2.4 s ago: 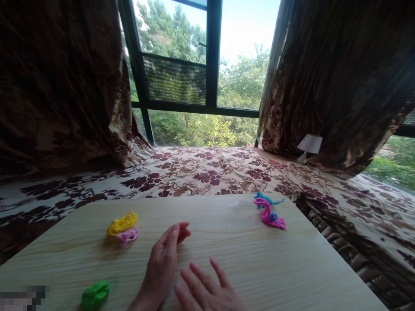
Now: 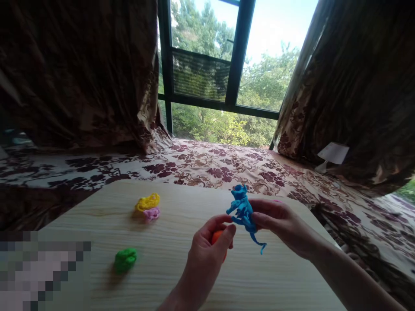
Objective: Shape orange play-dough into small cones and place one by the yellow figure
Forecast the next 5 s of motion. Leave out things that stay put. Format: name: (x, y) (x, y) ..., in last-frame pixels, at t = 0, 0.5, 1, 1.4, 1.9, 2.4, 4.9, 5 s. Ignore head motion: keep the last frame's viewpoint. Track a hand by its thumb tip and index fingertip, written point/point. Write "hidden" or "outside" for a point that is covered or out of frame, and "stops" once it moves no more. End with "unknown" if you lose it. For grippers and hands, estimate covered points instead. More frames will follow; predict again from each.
blue play-dough figure: (243, 208) (238, 208) (233, 209) (235, 208) (295, 194) (293, 208) (295, 211) (295, 211)
orange play-dough lump: (219, 237) (217, 235) (221, 249) (221, 252) hidden hidden (232, 240) (232, 244)
left hand: (233, 225)/(233, 219) (231, 224)/(230, 218) (224, 220)/(233, 225) (227, 220)/(236, 226) (222, 218)/(223, 217) unknown
right hand: (254, 215)/(241, 206) (246, 214)/(236, 204) (240, 217)/(235, 203) (242, 216)/(236, 203) (301, 193)/(296, 187) (301, 209)/(292, 204) (236, 256)/(235, 229) (238, 259)/(236, 230)

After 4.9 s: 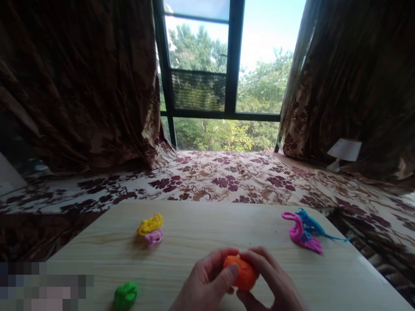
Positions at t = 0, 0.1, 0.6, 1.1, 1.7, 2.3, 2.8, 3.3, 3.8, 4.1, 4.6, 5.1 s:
orange play-dough lump: (240, 272) (240, 277) (243, 286) (243, 288) (243, 288) (246, 298) (246, 287) (249, 287) (266, 282) (262, 282) (271, 286) hidden
small orange play-dough piece: hidden hidden hidden hidden hidden hidden hidden hidden (201, 246) (178, 249) (160, 249) (160, 249)
left hand: (238, 267)/(242, 258) (241, 270)/(245, 260) (248, 282)/(249, 285) (247, 280)/(251, 295) (243, 279)/(252, 300) (241, 272)/(249, 304) (247, 287)/(254, 294) (243, 281)/(245, 307) (207, 251)/(209, 244) (183, 248)/(187, 242) (213, 253)/(219, 245) (228, 232)/(244, 229)
right hand: (246, 292)/(241, 259) (249, 296)/(242, 260) (251, 302)/(242, 287) (250, 303)/(247, 295) (250, 308)/(244, 278) outside/(239, 279) (255, 296)/(253, 288) (253, 303)/(242, 282) (259, 280)/(262, 296) (250, 292)/(252, 285) (250, 272)/(251, 290) (240, 263)/(231, 246)

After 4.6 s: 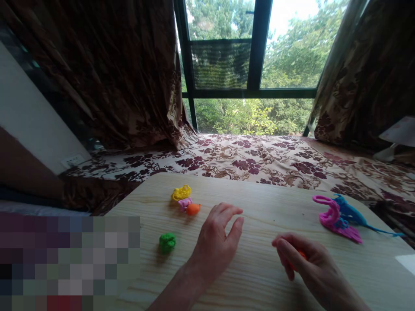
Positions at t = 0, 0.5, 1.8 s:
left hand: (240, 218)/(246, 212) (256, 202)/(272, 202) (235, 196)/(253, 188)
right hand: (279, 239)/(278, 255) (270, 229)/(259, 214) (233, 213)/(235, 188)

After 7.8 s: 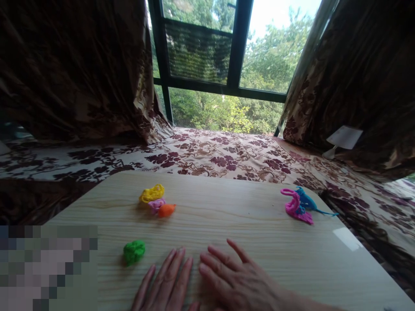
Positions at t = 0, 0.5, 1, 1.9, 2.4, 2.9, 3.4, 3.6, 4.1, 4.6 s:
orange play-dough lump: hidden (216, 262) hidden hidden hidden (241, 227) (241, 234) (245, 235) (242, 235) (241, 227)
right hand: (214, 293)/(201, 258) (215, 272)/(204, 246) (247, 256)/(235, 244) unknown

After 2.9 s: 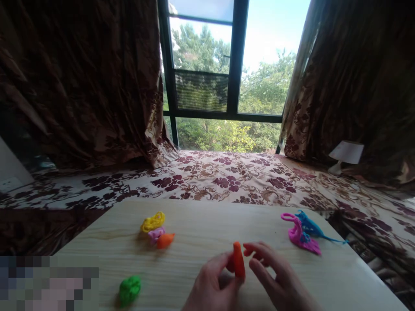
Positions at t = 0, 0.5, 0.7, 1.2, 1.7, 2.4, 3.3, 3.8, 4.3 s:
orange play-dough lump: (239, 261) (240, 270) (244, 271) (241, 271) (240, 261) (240, 275) stops
left hand: (243, 275)/(247, 263) (239, 280)/(247, 278) (239, 281)/(248, 266) (239, 279)/(245, 279) (235, 279)/(242, 272) (236, 278)/(237, 274) (237, 285)/(235, 287) (237, 284)/(236, 285) (236, 285)/(240, 287)
right hand: (253, 264)/(244, 252) (251, 282)/(244, 275) (251, 285)/(248, 286) (248, 281)/(247, 287) (252, 288)/(246, 280) (250, 284)/(239, 277) (249, 286)/(242, 275) (250, 280)/(243, 276) (249, 284)/(245, 287)

